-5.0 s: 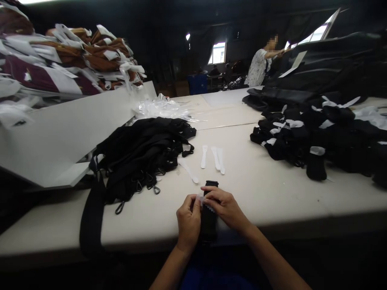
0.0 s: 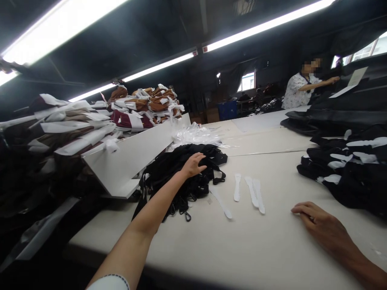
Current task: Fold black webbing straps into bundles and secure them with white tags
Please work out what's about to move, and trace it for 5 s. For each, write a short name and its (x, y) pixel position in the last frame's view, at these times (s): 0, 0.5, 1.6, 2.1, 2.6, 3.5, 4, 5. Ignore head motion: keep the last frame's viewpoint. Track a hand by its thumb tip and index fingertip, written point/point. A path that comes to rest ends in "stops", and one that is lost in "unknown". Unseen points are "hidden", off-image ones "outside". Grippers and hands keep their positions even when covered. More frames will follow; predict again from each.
black webbing strap: hidden (201, 172) (189, 143) (327, 280) outside (308, 289) (295, 285) (288, 270)
left hand: (205, 165)/(205, 157) (223, 167)/(220, 165) unknown
right hand: (301, 214)/(294, 213) (301, 212)/(295, 214) (231, 272)/(200, 204) unknown

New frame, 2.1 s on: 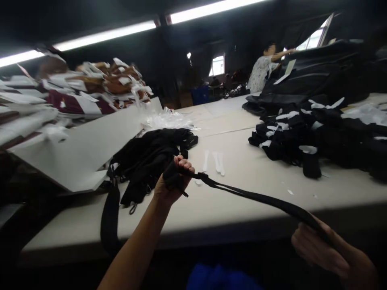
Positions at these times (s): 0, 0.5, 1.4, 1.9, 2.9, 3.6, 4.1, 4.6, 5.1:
black webbing strap: (242, 193) (287, 247) (237, 206) (232, 207) (232, 204) (248, 233) (269, 233) (267, 238) (260, 229)
left hand: (181, 160)/(181, 160) (238, 238)/(250, 217) unknown

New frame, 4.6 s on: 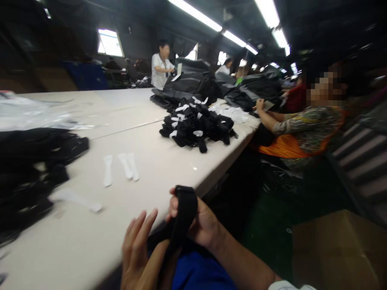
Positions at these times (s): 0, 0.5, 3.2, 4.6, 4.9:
black webbing strap: (180, 226) (176, 219) (133, 256) (118, 219) (121, 222)
white plastic tag: (134, 166) (134, 166) (148, 267) (107, 235) (99, 235)
left hand: (172, 250)/(178, 239) (174, 238)/(165, 228) (131, 278)/(139, 257) (121, 236)/(125, 235) (115, 234)/(122, 230)
right hand: (184, 199)/(174, 194) (184, 193)/(176, 188) (134, 266)/(127, 262) (127, 237)/(124, 234) (112, 230)/(112, 232)

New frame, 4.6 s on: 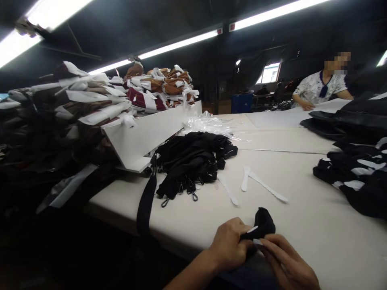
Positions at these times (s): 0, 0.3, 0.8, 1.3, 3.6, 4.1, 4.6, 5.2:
black webbing strap: (257, 230) (259, 235) (247, 245) (244, 239) (258, 241) (367, 213) (369, 210) (369, 210)
white plastic tag: (255, 237) (251, 230) (245, 226) (235, 229) (257, 238) (352, 194) (344, 192) (344, 192)
black webbing strap: hidden hidden hidden hidden hidden hidden (223, 163) (216, 159)
left hand: (256, 247)/(259, 250) (252, 239)/(257, 242) (243, 218)/(248, 221) (244, 222)/(239, 221) (254, 228)/(250, 235) (223, 211)/(222, 209) (228, 167)/(226, 161) (230, 147)/(226, 152)
right hand: (262, 255)/(257, 247) (254, 235)/(250, 234) (252, 224)/(251, 233) (242, 223)/(244, 228) (268, 240)/(272, 242) (366, 200)/(363, 192) (306, 223)/(297, 221) (313, 221)/(300, 218)

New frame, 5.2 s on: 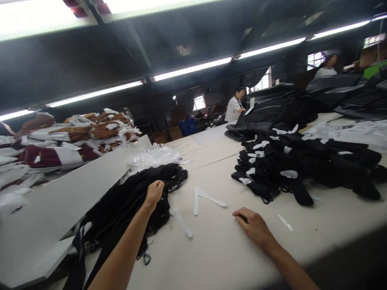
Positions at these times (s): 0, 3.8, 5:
black webbing strap: (158, 198) (214, 250) (213, 252)
left hand: (168, 179)/(167, 185) (198, 202)/(199, 199) (197, 213)/(195, 206)
right hand: (239, 216)/(233, 218) outside outside

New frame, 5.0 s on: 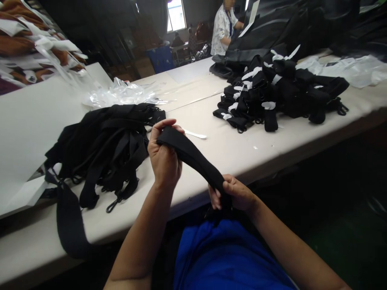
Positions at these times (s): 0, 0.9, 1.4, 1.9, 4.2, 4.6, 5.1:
black webbing strap: (195, 160) (235, 221) (210, 199) (213, 179) (167, 176) (168, 180) (173, 181)
white plastic tag: (195, 135) (195, 135) (195, 135) (195, 135) (196, 186) (196, 185) (200, 191)
white plastic tag: hidden hidden hidden hidden (194, 187) (194, 191) (203, 192)
left hand: (179, 130)/(175, 123) (235, 234)/(242, 191) (202, 200)/(204, 188) (217, 188)/(214, 174) (185, 174)/(177, 169) (187, 179)/(179, 176) (189, 181)/(184, 178)
right hand: (226, 182)/(220, 196) (225, 201)/(208, 176) (216, 198)/(208, 180) (222, 153)/(221, 147) unknown

